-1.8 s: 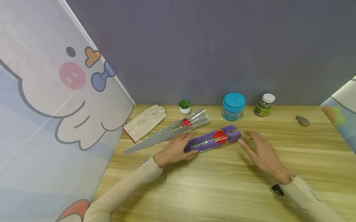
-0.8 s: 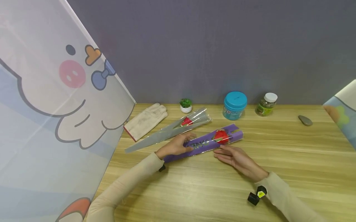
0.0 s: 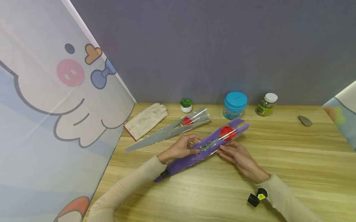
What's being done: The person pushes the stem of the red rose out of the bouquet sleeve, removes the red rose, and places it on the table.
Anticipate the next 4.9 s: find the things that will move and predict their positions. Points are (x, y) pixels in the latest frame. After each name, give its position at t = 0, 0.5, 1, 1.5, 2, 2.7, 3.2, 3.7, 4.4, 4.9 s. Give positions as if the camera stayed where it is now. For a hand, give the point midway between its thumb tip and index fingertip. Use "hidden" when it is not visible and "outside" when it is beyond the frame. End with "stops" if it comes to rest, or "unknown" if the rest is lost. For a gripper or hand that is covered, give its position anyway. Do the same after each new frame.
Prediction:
purple bouquet sleeve: (206, 148) (213, 148) (218, 151) (220, 154) (226, 141) (235, 127) stops
large red rose with green stem: (228, 133) (233, 129) (234, 126) (233, 127) (242, 113) (255, 95) (255, 95) (253, 96) (253, 96) (249, 96)
left hand: (202, 149) (210, 151) (217, 152) (219, 154) (220, 158) (223, 162) (223, 161) stops
right hand: (225, 147) (228, 143) (228, 142) (228, 142) (237, 128) (249, 111) (249, 111) (246, 115) (243, 121) (238, 125)

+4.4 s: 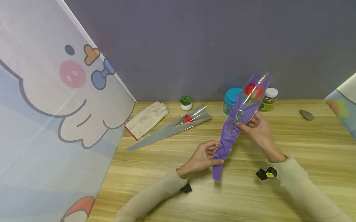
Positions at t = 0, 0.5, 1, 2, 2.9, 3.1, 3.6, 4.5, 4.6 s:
large red rose with green stem: (253, 93) (249, 93) (247, 93) (244, 98) (249, 93) (252, 91) (257, 85) (253, 81) (252, 81)
right hand: (243, 118) (238, 122) (235, 125) (232, 128) (237, 122) (239, 120) (245, 113) (245, 110) (245, 110)

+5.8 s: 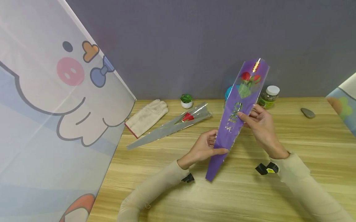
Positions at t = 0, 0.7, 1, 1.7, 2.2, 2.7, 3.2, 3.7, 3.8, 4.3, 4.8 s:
purple bouquet sleeve: (234, 116) (233, 117) (233, 118) (231, 119) (231, 124) (231, 126) (230, 126) (229, 128) stops
right hand: (244, 110) (244, 110) (243, 110) (241, 111) (240, 117) (239, 120) (236, 121) (233, 124) stops

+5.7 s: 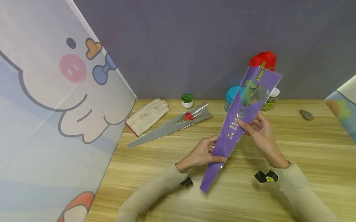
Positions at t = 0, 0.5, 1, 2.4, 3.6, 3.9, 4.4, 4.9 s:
purple bouquet sleeve: (234, 126) (234, 126) (233, 123) (230, 128) (229, 131) stops
large red rose with green stem: (263, 62) (261, 63) (260, 61) (253, 69) (251, 74) (251, 72) (250, 70) (253, 68)
left hand: (228, 153) (229, 153) (229, 137) (231, 142) (231, 144) (231, 143) stops
right hand: (245, 116) (246, 113) (243, 113) (243, 114) (238, 120) (237, 122) (235, 124) (235, 126)

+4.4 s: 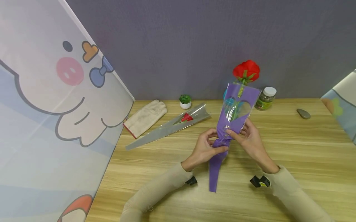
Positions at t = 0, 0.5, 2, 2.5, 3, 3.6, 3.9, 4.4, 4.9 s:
purple bouquet sleeve: (226, 133) (226, 132) (227, 133) (225, 134) (223, 135) (221, 136) (223, 139) (224, 143) (224, 146)
large red rose with green stem: (246, 72) (250, 69) (257, 63) (253, 67) (248, 70) (247, 70) (257, 76) (259, 84) (257, 89)
left hand: (228, 143) (228, 142) (227, 139) (226, 138) (225, 140) (222, 143) (225, 146) (228, 150) (227, 152)
right hand: (232, 125) (232, 127) (238, 120) (233, 123) (231, 125) (253, 110) (261, 98) (260, 98) (256, 102)

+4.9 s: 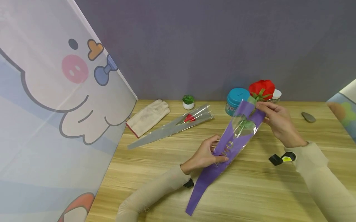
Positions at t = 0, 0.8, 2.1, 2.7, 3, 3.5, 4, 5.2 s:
purple bouquet sleeve: (227, 148) (220, 147) (198, 150) (198, 151) (197, 151) (195, 152) (193, 152) (191, 153)
large red rose with green stem: (262, 91) (274, 84) hidden (296, 99) (279, 108) (260, 118) (247, 122) (242, 122)
left hand: (230, 154) (220, 151) (199, 152) (197, 148) (196, 148) (192, 148) (190, 147) (183, 137)
right hand: (260, 104) (270, 98) unknown

